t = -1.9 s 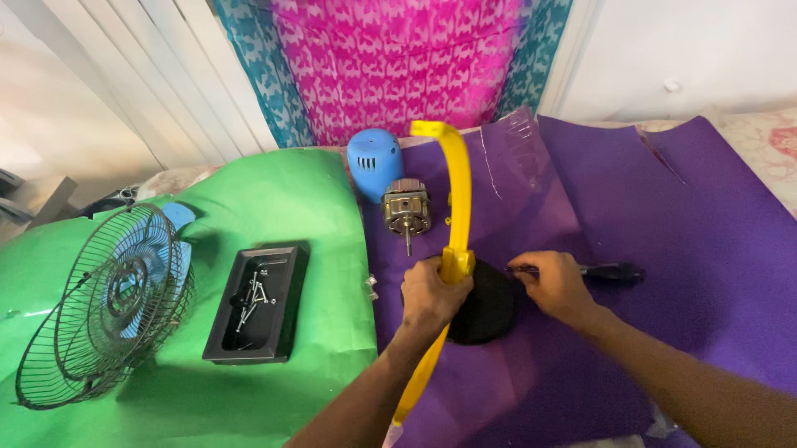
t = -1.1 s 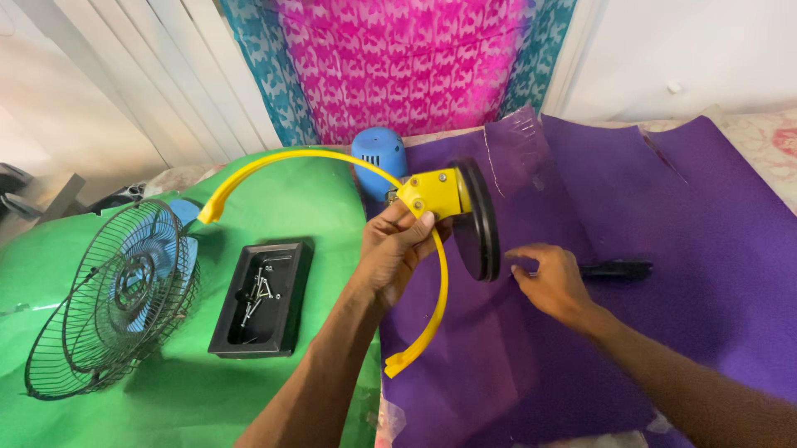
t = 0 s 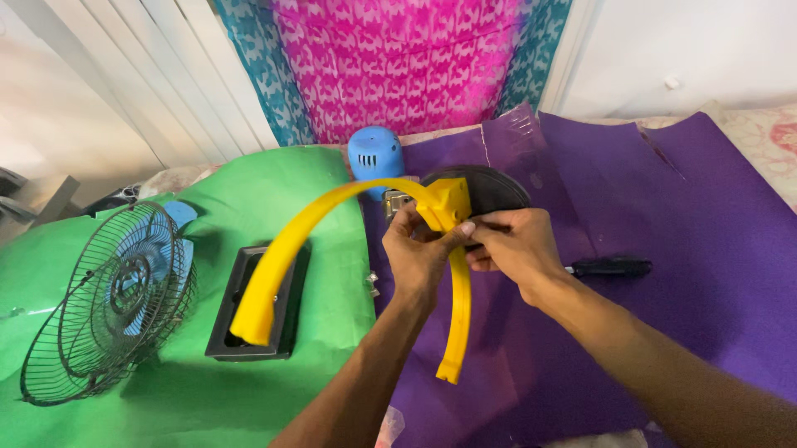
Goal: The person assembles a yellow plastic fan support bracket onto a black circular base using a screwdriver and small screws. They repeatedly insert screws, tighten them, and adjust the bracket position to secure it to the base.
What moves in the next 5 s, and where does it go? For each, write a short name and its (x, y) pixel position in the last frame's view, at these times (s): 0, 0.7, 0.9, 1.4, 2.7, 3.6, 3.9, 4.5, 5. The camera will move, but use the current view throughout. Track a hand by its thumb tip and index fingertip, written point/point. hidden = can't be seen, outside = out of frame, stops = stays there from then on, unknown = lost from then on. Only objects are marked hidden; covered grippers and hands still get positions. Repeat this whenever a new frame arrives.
yellow curved bracket with black round base: (448, 204) (460, 229) (464, 241) (462, 273) (447, 267) stops
black-handled screwdriver: (585, 268) (585, 268) (585, 268) (585, 268) (553, 300) (549, 301) (548, 301) (539, 314) (552, 275)
left hand: (469, 224)/(442, 204) (475, 239)/(449, 227) (466, 249)/(451, 241) (459, 284)/(448, 270) (429, 276)/(430, 276) (449, 273)/(435, 281) (449, 275)/(435, 282) (446, 280)/(431, 287) (442, 271)/(436, 284)
right hand: (466, 225)/(463, 227) (485, 241)/(482, 248) (484, 254)/(480, 257) (508, 265)/(497, 252) (488, 283)/(477, 278) (486, 288)/(476, 281) (487, 288)/(477, 282) (481, 289)/(472, 297) (483, 288)/(470, 279)

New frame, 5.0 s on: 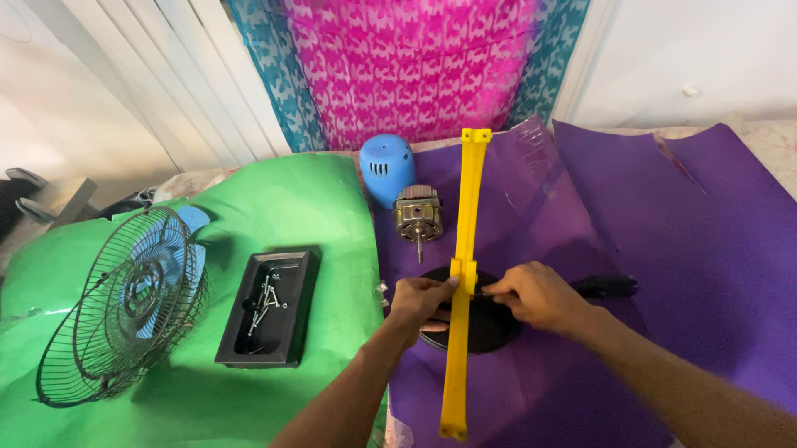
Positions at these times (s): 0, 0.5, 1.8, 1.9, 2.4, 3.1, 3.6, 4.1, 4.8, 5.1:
yellow curved bracket with black round base: (463, 277) (464, 272) (469, 252) (469, 254) (480, 273) (474, 276) stops
black-handled screwdriver: (575, 289) (563, 310) (559, 290) (559, 292) (570, 315) (583, 312) (566, 322) (582, 304) (583, 320) (561, 319)
left hand: (456, 278)/(449, 291) (476, 291)/(457, 284) (467, 266)/(460, 257) (470, 268)/(462, 256) (471, 277)/(480, 275) (458, 283)/(459, 289) (453, 289)/(454, 288) (452, 283)/(454, 288) (455, 286)/(460, 290) (458, 289)/(457, 291)
right hand: (498, 297)/(484, 287) (503, 294)/(497, 297) (495, 275)/(490, 275) (494, 275)/(490, 276) (500, 296)/(501, 301) (496, 298)/(495, 294) (499, 301)/(498, 314) (499, 298)/(495, 293) (499, 303)/(497, 297) (503, 304)/(492, 302)

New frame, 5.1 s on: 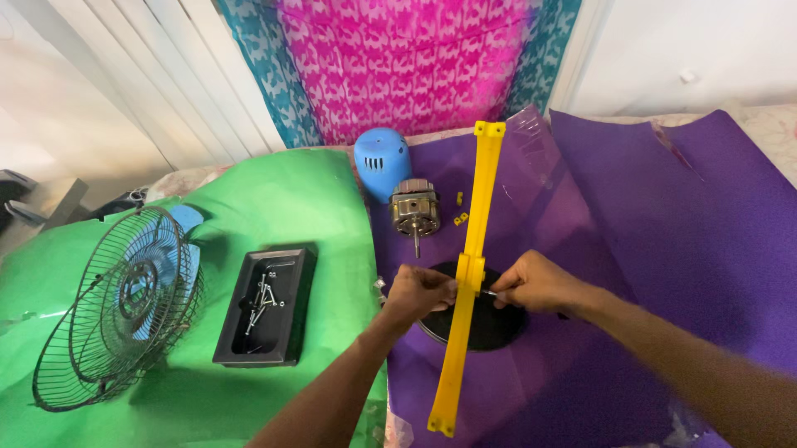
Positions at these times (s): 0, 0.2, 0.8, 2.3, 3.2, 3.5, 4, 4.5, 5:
yellow curved bracket with black round base: (470, 274) (472, 273) (468, 278) (471, 278) (468, 274) (472, 268) (458, 230) (429, 208) (466, 207)
black-handled screwdriver: (560, 312) (562, 321) (557, 308) (578, 310) (597, 284) (600, 288) (552, 292) (566, 270) (559, 290)
left hand: (456, 284)/(455, 285) (457, 287)/(458, 285) (448, 283)/(452, 288) (460, 275)/(457, 291) (466, 277)/(446, 265) (489, 284)/(468, 253) (446, 242)/(450, 228) (453, 217)/(427, 204) (490, 223)/(460, 200)
right hand: (501, 298)/(491, 296) (498, 296)/(495, 312) (498, 298)/(492, 304) (494, 304)/(493, 296) (527, 280)/(519, 269) (533, 269)/(531, 265) (520, 238)/(508, 239) (547, 211)/(523, 217) (535, 231)/(513, 233)

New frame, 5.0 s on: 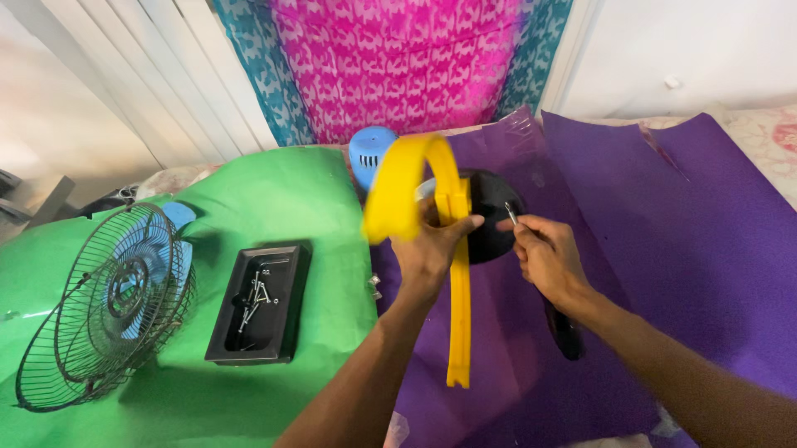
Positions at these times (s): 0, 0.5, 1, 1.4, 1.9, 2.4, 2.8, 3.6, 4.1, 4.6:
yellow curved bracket with black round base: (453, 205) (460, 251) (464, 260) stops
black-handled screwdriver: (544, 286) (567, 296) (575, 300) (558, 291) (564, 291) (561, 289) (567, 283) (557, 285) (549, 302) (566, 281)
left hand: (477, 221)/(448, 199) (479, 264)/(452, 260) (481, 271)/(460, 268) (440, 269)/(439, 265) (446, 266)/(449, 270) (449, 270)/(449, 265) (450, 270)/(450, 273) (451, 267)/(447, 271) (454, 269)/(446, 271) (452, 260)/(449, 274)
right hand: (520, 229)/(500, 231) (523, 264)/(520, 257) (529, 267)/(517, 249) (521, 278)/(507, 266) (502, 281)/(488, 273) (496, 272)/(496, 287) (491, 278)/(489, 269) (488, 276)/(486, 274) (490, 276)/(489, 290) (487, 277)/(485, 269)

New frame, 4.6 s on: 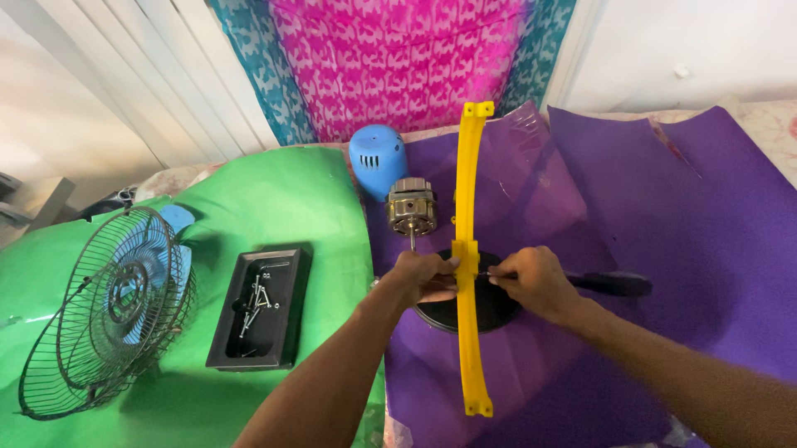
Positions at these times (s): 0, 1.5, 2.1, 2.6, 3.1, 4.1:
black-handled screwdriver: (573, 280) (554, 296) (555, 296) (574, 265) (558, 285) (557, 294)
right hand: (492, 277)/(490, 268) (492, 279)/(490, 288) (495, 278)/(492, 286) (497, 275)/(493, 268) (489, 274)/(491, 281) (491, 278)/(488, 285)

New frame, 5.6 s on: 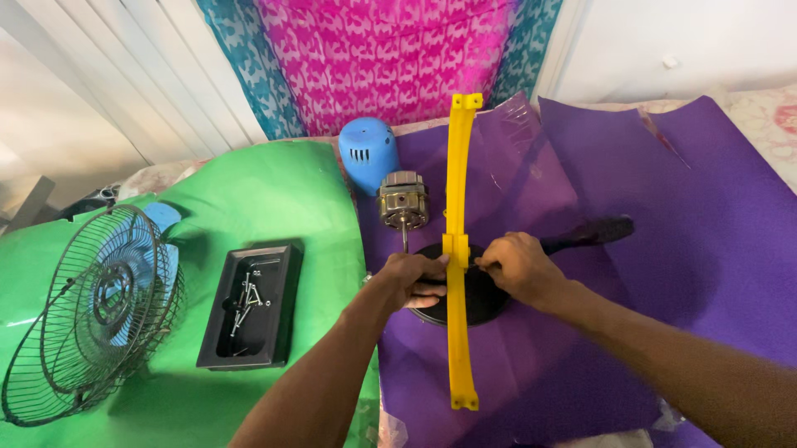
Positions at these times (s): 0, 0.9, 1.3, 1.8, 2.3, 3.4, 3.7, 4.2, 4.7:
black-handled screwdriver: (554, 244) (556, 260) (544, 288) (562, 271) (548, 272) (551, 261) (563, 267) (547, 280) (549, 281)
left hand: (447, 259)/(444, 274) (440, 259)/(439, 273) (448, 260)/(440, 267) (445, 259)/(439, 275) (444, 266)/(435, 270) (442, 264)/(438, 272) (435, 257)/(440, 269) (432, 264)/(433, 261) (436, 265)/(436, 261)
right hand: (479, 264)/(478, 263) (479, 269)/(479, 260) (487, 274)/(483, 285) (484, 273)/(480, 266) (482, 267)/(475, 265) (484, 272)/(479, 260) (495, 266)/(489, 248) (486, 272)/(479, 269) (483, 269)/(482, 276)

